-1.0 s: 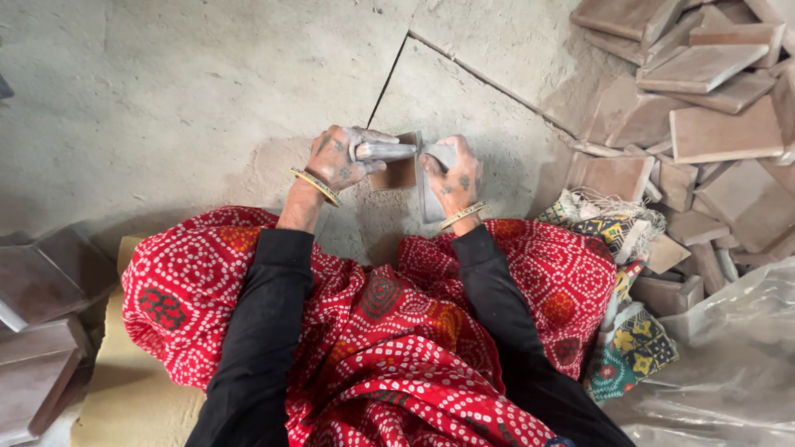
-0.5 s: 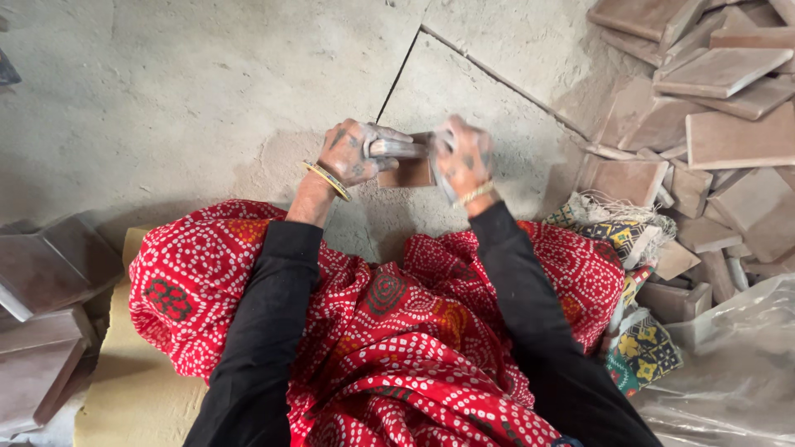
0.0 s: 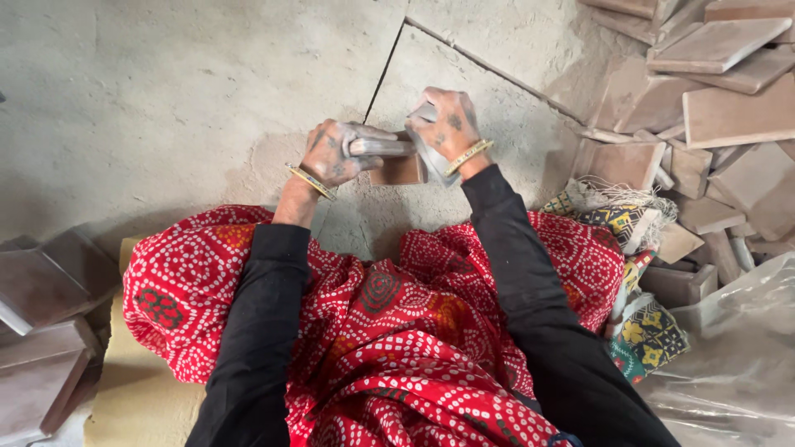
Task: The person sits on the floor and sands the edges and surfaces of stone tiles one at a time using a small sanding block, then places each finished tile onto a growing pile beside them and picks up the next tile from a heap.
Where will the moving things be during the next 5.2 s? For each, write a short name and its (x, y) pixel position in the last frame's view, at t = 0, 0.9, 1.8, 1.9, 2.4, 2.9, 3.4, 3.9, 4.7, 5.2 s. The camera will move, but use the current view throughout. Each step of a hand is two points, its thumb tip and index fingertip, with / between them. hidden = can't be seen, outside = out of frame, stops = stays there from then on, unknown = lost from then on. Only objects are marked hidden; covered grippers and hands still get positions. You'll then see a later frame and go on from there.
brown stone tile: (391, 155) (368, 149) (372, 133) (379, 140) (384, 147) (389, 151) (381, 148) (378, 135) (390, 141) (377, 134)
grey-blue sanding block: (426, 148) (401, 147) (410, 170) (403, 203) (411, 167) (414, 189) (406, 182) (417, 195) (372, 180) (376, 163)
left hand: (381, 166)/(390, 136) (377, 162)/(376, 135) (382, 149)/(381, 122) (379, 152)/(378, 122) (384, 159)/(379, 127) (386, 168)/(384, 135) (379, 161)/(375, 131) (370, 164)/(349, 149) (379, 186)/(371, 151) (368, 178)/(355, 156)
right hand: (410, 124)/(424, 115) (409, 113)/(400, 98) (416, 137)/(418, 146) (416, 180)/(415, 159) (420, 115)/(423, 109) (425, 138)/(431, 127) (413, 138)/(421, 125) (426, 177)/(426, 170) (388, 188)/(367, 156) (395, 179)/(375, 151)

